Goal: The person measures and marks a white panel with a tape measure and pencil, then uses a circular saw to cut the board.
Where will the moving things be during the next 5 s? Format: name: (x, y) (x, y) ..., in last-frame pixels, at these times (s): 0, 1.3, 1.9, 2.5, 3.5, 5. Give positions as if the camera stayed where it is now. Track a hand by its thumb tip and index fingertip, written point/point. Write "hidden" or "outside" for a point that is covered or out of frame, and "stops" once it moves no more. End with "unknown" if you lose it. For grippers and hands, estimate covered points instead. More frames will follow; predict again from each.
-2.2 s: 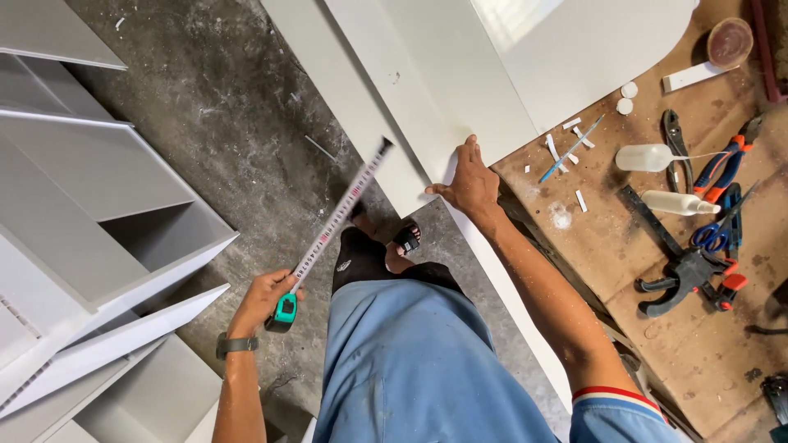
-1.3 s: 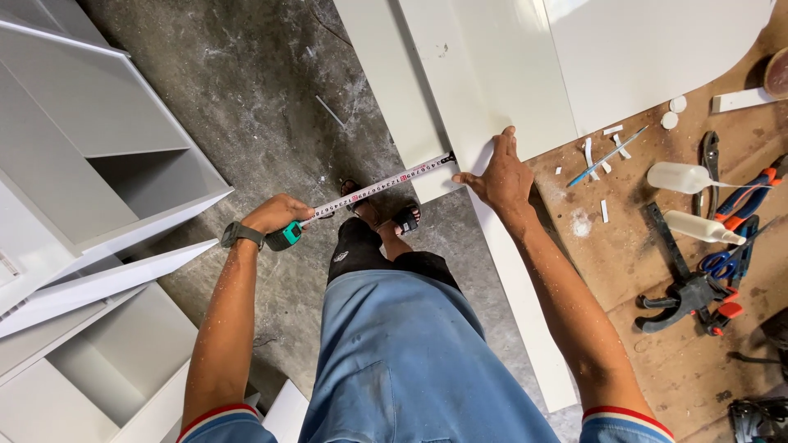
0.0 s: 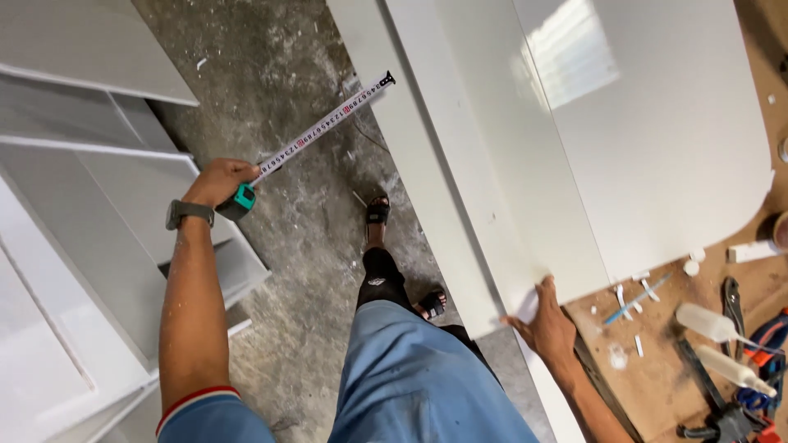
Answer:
green and black tape measure: (239, 201) (251, 166) (261, 168) (365, 261) (443, 391) (476, 409)
long white strip: (485, 212) (482, 191) (479, 188) (506, 214) (560, 300) (557, 313)
left hand: (258, 170)/(258, 179) (276, 144)/(275, 153) (281, 144)/(283, 154) (361, 229)/(372, 238) (450, 360)/(454, 367) (482, 368)/(485, 350)
right hand: (502, 319)/(542, 283) (533, 374)/(571, 347) (527, 361)/(566, 326) (510, 317)/(551, 282) (536, 341)/(571, 317) (485, 393)/(481, 373)

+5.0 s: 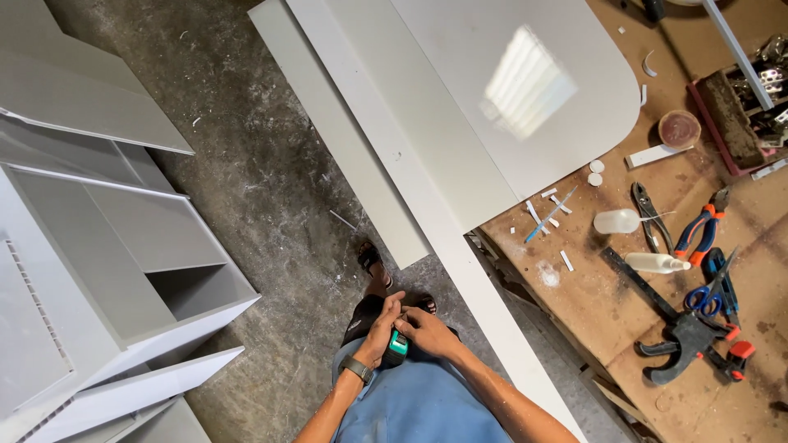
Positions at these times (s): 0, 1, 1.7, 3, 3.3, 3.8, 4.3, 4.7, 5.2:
green and black tape measure: (396, 346) (394, 346) (390, 349) (328, 308) (313, 294) (324, 309) (322, 311) (324, 300) (304, 279)
long white strip: (431, 221) (431, 221) (431, 221) (417, 191) (413, 191) stops
left hand: (394, 301)/(404, 293) (396, 305)/(408, 299) (402, 328)/(409, 320) (333, 283)/(335, 291) (320, 267)/(321, 277) (328, 280)/(331, 291) (327, 282)/(330, 293) (328, 272)/(330, 285) (311, 251)/(314, 259)
right hand: (398, 324)/(402, 314) (400, 324)/(413, 323) (422, 295)/(427, 292) (424, 249)/(455, 205) (424, 245)/(454, 209) (423, 247)/(451, 219) stops

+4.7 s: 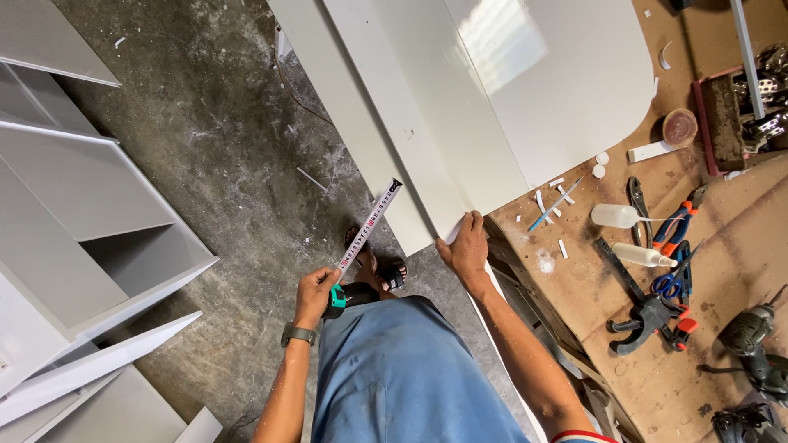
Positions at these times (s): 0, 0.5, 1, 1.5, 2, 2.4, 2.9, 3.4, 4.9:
green and black tape measure: (335, 299) (313, 278) (403, 286) (315, 283) (369, 145) (357, 148) (348, 145) (352, 145) (366, 177)
long white strip: (433, 190) (439, 194) (461, 206) (461, 206) (445, 167) (444, 166) (439, 168) (437, 172) (435, 173)
left hand: (338, 269)/(340, 282) (319, 247)/(322, 255) (410, 258)/(409, 266) (326, 259)/(326, 258) (387, 124)/(385, 124) (375, 125)/(370, 124) (368, 125)/(358, 130) (369, 129)/(361, 133) (387, 155)/(377, 160)
right hand: (439, 242)/(470, 214) (438, 242)/(470, 212) (433, 239)/(427, 237) (517, 141)/(505, 143) (448, 192)/(461, 178) stops

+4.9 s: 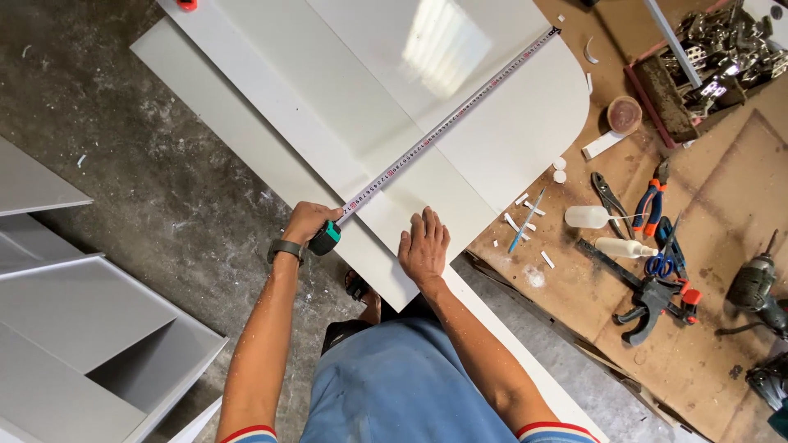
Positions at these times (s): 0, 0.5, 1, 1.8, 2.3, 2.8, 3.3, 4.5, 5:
green and black tape measure: (326, 237) (331, 242) (331, 242) (329, 243) (329, 243) (328, 250) (325, 251) hidden (230, 436)
blue pencil: (527, 220) (527, 220) (527, 220) (527, 220) (529, 204) (518, 223) (463, 235) (481, 253) (483, 256)
long white strip: (389, 225) (387, 221) (387, 221) (398, 237) (410, 246) stops
right hand: (406, 233)/(415, 217) (403, 232)/(413, 216) (403, 232)/(413, 216) (400, 263)/(427, 221) (519, 219)/(535, 223) (511, 233)/(513, 227) (445, 276)/(449, 232) (452, 314)/(473, 261) (455, 314)/(477, 261)

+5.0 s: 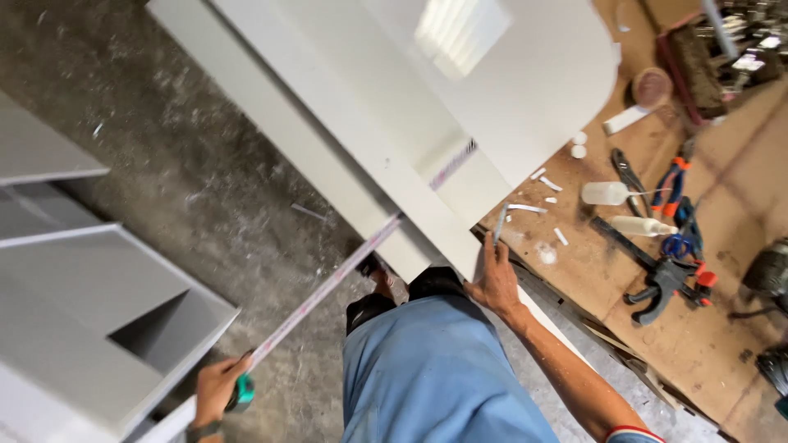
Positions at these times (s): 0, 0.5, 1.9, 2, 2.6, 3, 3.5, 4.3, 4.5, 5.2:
green and black tape measure: (241, 391) (333, 228) (337, 228) (336, 227) (337, 227) (339, 226) stops
blue pencil: (500, 226) (499, 225) (492, 231) (492, 233) (492, 234) (488, 234) (480, 235) stops
left hand: (247, 363)/(246, 367) (338, 200)/(331, 205) (336, 200)/(330, 210) (336, 200)/(329, 210) (339, 202)/(329, 214) (341, 200)/(332, 209) (342, 198)/(333, 210) (341, 197)/(333, 207) stops
right hand: (468, 284)/(494, 231) (466, 285)/(491, 233) (462, 286)/(488, 235) (462, 287)/(488, 235) (463, 288)/(489, 237) (461, 291)/(484, 241) (459, 289)/(478, 245) stops

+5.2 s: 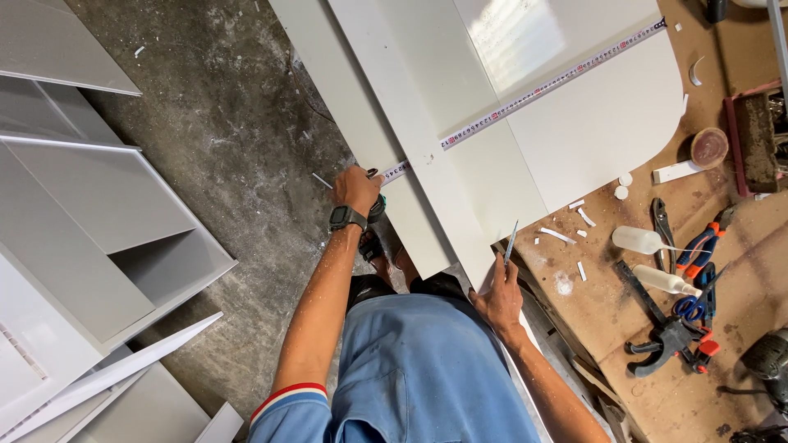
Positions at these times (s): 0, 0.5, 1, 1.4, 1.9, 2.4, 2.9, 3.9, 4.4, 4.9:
green and black tape measure: (377, 207) (393, 250) (337, 312) (252, 365) (277, 390) (296, 410) (312, 426) (311, 425) (316, 428) (318, 416)
blue pencil: (510, 245) (510, 243) (508, 241) (511, 238) (513, 239) (517, 238) (511, 215) (502, 211) (507, 208) (507, 207)
left hand: (382, 179)/(372, 184) (407, 226)/(402, 226) (358, 291)/(350, 293) (281, 339)/(284, 341) unknown
right hand: (472, 293)/(500, 254) (472, 292)/(500, 254) (472, 292)/(500, 252) (473, 290)/(502, 248) (472, 286)/(504, 247) (472, 279)/(509, 248) (468, 255)/(504, 227) stops

